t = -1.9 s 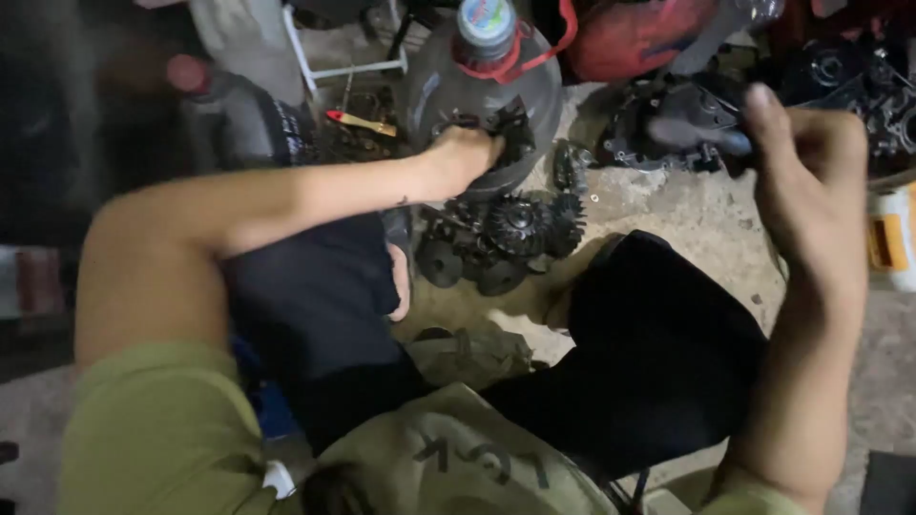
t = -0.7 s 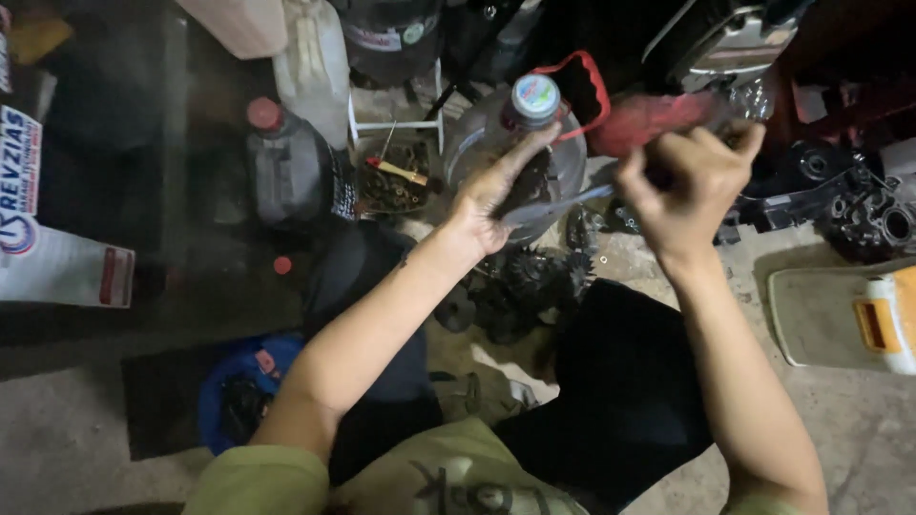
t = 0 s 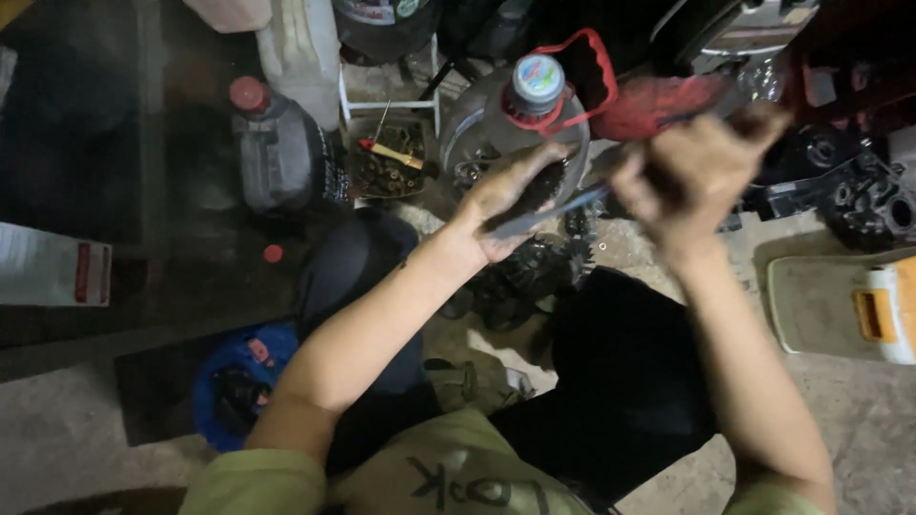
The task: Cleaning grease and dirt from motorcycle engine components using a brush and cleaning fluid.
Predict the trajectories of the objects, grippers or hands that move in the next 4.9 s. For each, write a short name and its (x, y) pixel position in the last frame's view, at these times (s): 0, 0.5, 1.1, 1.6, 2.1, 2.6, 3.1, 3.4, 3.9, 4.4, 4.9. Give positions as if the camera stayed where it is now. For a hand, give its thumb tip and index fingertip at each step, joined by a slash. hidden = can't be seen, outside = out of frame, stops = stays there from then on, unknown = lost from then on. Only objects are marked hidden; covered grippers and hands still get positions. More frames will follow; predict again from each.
blue-grey toothbrush: (575, 202) (610, 174) (600, 205) (648, 161) (608, 206) (638, 188) (634, 192) (642, 189) (744, 148) (633, 188) (610, 199)
small metal sprocket: (538, 189) (536, 175) (544, 182) (549, 187) (554, 183) (562, 194) (569, 200) (576, 212) (590, 154) (532, 186) (547, 187)
left hand: (567, 149)/(569, 168) (555, 146)/(570, 139) (565, 140)/(584, 158) (563, 142)/(594, 152) (566, 142)/(582, 146) (594, 159)/(611, 149) (587, 168)/(600, 160) (595, 174)/(612, 164) (589, 173)/(590, 148) (544, 141)/(560, 162) (515, 139)/(497, 144)
right hand: (645, 144)/(657, 183) (709, 129)/(700, 175) (671, 157)/(677, 191) (739, 115)/(727, 163) (693, 165)/(683, 196) (715, 143)/(703, 186) (715, 152)/(700, 188) (732, 146)/(707, 176) (813, 108)/(789, 175) (696, 149)/(696, 190) (681, 145)/(692, 189)

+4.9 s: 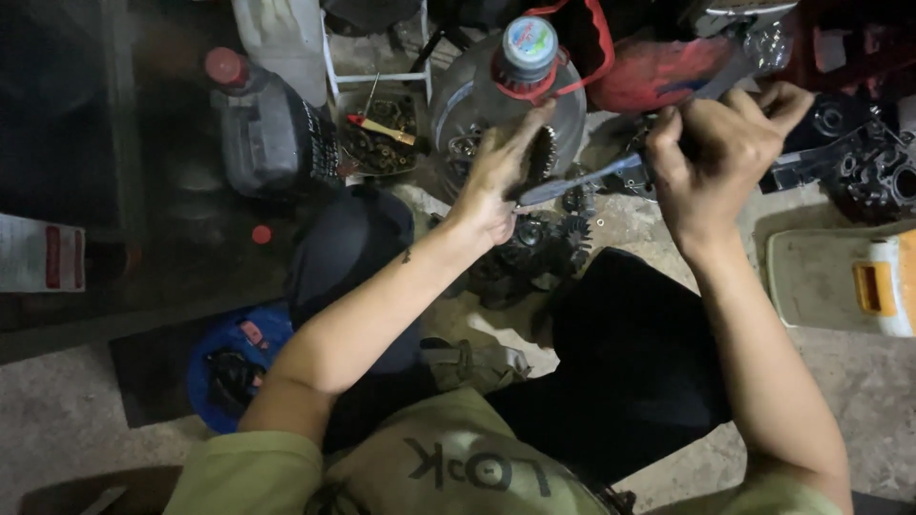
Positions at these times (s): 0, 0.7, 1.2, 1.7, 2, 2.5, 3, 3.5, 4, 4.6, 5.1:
blue-grey toothbrush: (601, 172) (630, 153) (599, 186) (629, 161) (621, 180) (629, 197) (594, 217) (638, 167) (600, 207) (598, 211) (634, 177)
small metal sprocket: (537, 162) (544, 188) (546, 178) (543, 205) (548, 197) (549, 211) (547, 212) (549, 206) stops
left hand: (502, 109)/(485, 117) (564, 139)/(580, 149) (550, 129)/(520, 127) (579, 154)/(584, 155) (577, 154)/(590, 160) (590, 174)/(587, 176) (578, 167)/(564, 151) (588, 164)/(573, 154) (582, 154)/(562, 145) (580, 157)/(556, 147) (581, 163)/(564, 153)
right hand: (676, 112)/(687, 160) (703, 110)/(698, 143) (665, 125)/(660, 166) (702, 112)/(698, 157) (691, 124)/(690, 163) (707, 124)/(711, 171) (658, 136)/(679, 189) (732, 112)/(735, 152) (682, 134)/(671, 172) (678, 137)/(667, 173) (729, 123)/(719, 157)

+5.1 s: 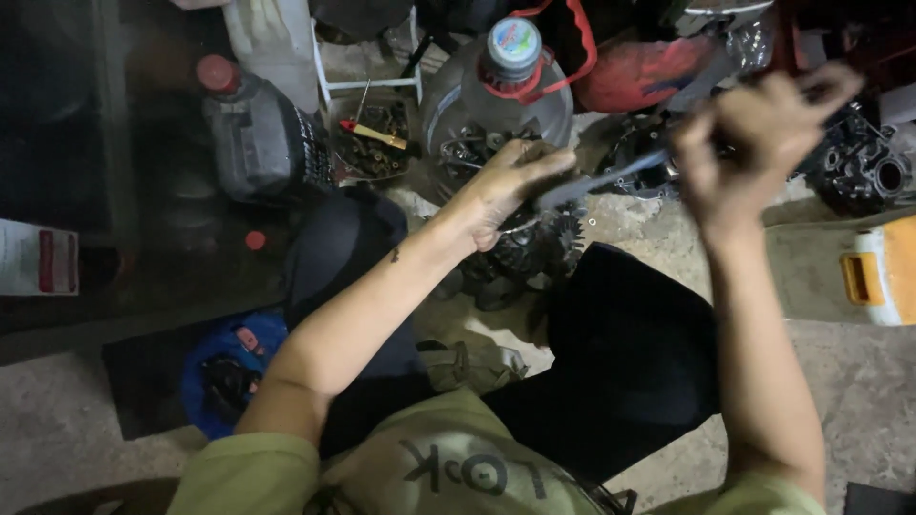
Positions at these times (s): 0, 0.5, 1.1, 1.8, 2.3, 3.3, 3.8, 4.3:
blue-grey toothbrush: (621, 172) (585, 209) (635, 155) (607, 183) (624, 170) (729, 114) (642, 173) (589, 201)
small metal sprocket: (535, 200) (536, 204) (536, 198) (539, 191) (534, 196) (547, 131) (532, 171) (539, 194)
left hand: (568, 157)/(553, 150) (574, 158)/(558, 150) (573, 151)/(560, 153) (568, 149)/(550, 133) (562, 146)/(560, 131) (537, 115)/(498, 108) (555, 123)/(507, 124) (561, 148)/(562, 155)
right hand: (710, 116)/(701, 149) (659, 136)/(661, 181) (712, 94)/(720, 151) (690, 115)/(687, 162) (715, 107)/(718, 164) (797, 83)/(760, 105) (727, 107)/(722, 159) (662, 131)/(669, 178)

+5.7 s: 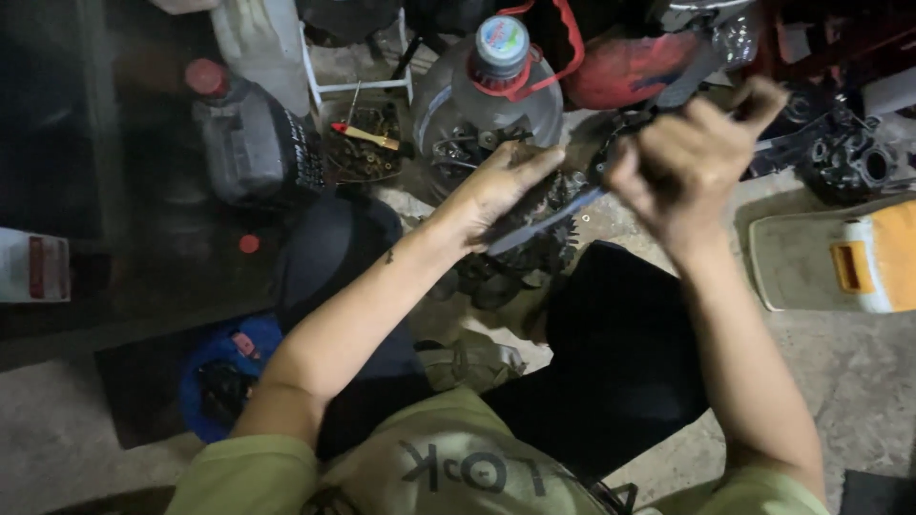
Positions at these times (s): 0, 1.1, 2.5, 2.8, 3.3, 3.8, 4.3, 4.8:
blue-grey toothbrush: (567, 212) (579, 197) (604, 174) (608, 179) (673, 131) (687, 124) (638, 163) (604, 109)
small metal sprocket: (530, 203) (533, 192) (558, 176) (567, 166) (594, 153) (605, 127) (585, 143) (532, 155)
left hand: (562, 153)/(562, 159) (562, 141)/(536, 133) (593, 127)/(595, 162) (604, 119)/(611, 143) (634, 102)/(642, 125) (636, 76)/(636, 100) (614, 96)/(621, 114) (572, 108)/(572, 110)
right hand: (635, 133)/(649, 177) (658, 132)/(652, 163) (700, 100)/(694, 149) (690, 101)/(687, 153) (758, 82)/(733, 125) (761, 78)/(739, 104) (736, 102)/(713, 128) (684, 58)/(666, 96)

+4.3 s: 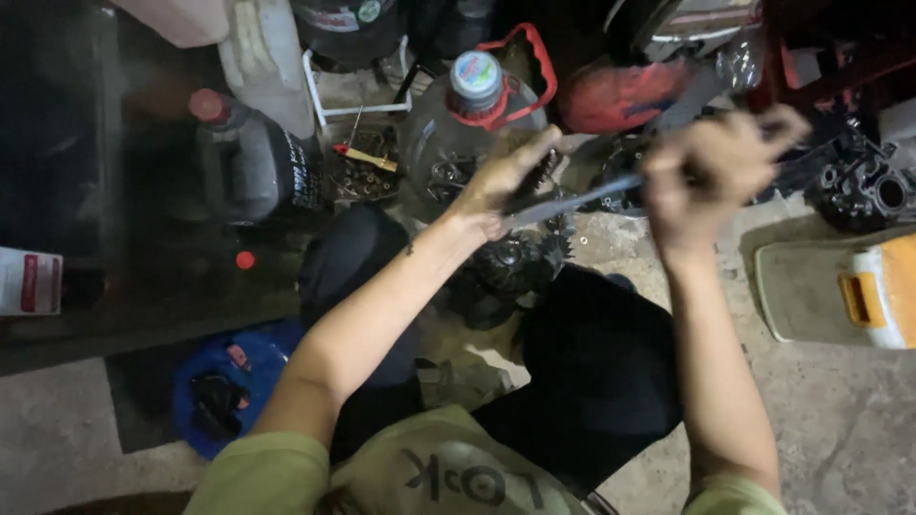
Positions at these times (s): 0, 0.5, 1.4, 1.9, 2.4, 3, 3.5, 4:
blue-grey toothbrush: (590, 196) (556, 143) (661, 89) (551, 147) (544, 158) (511, 203) (531, 189) (517, 197)
small metal sprocket: (535, 176) (482, 187) (507, 129) (478, 169) (483, 171) (482, 204) (490, 200) (488, 195)
left hand: (560, 132)/(571, 148) (517, 143)/(520, 145) (504, 140)/(473, 92) (490, 134)/(495, 122) (490, 132)/(513, 124) (506, 163)/(515, 152) (502, 161)/(495, 143) (509, 146)/(514, 145)
right hand: (679, 139)/(662, 163) (628, 97)/(615, 132) (709, 65)/(694, 118) (614, 97)/(607, 129) (613, 107)/(605, 138) (562, 123)/(586, 169) (597, 120)/(592, 154) (574, 124)/(588, 163)

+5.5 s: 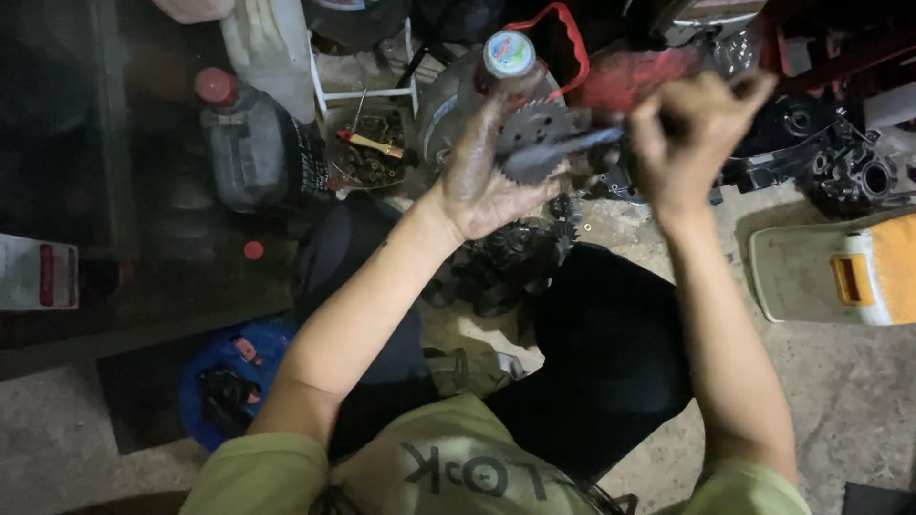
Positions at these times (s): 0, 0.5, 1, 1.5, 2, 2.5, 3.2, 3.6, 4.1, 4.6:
blue-grey toothbrush: (584, 143) (598, 139) (646, 112) (588, 177) (613, 152) (612, 147) (631, 147) (585, 186) (631, 148) (590, 164)
small metal sprocket: (537, 140) (538, 151) (542, 166) (541, 163) (533, 163) (528, 159) (534, 171) (530, 162) (530, 153) (533, 165)
left hand: (523, 83)/(593, 96) (526, 101)/(563, 117) (497, 81)/(587, 188) (509, 77)/(553, 71) (507, 89)/(530, 61) (500, 89)/(573, 118) (517, 96)/(525, 65) (499, 93)/(516, 60) (504, 77)/(594, 163) (489, 86)/(530, 73)
right hand: (656, 95)/(649, 130) (692, 103)/(681, 121) (741, 77)/(734, 127) (666, 105)/(670, 158) (706, 116)/(712, 146) (722, 109)/(713, 141) (737, 105)/(735, 145) (672, 127)/(662, 161) (734, 82)/(746, 140) (671, 114)/(673, 149)

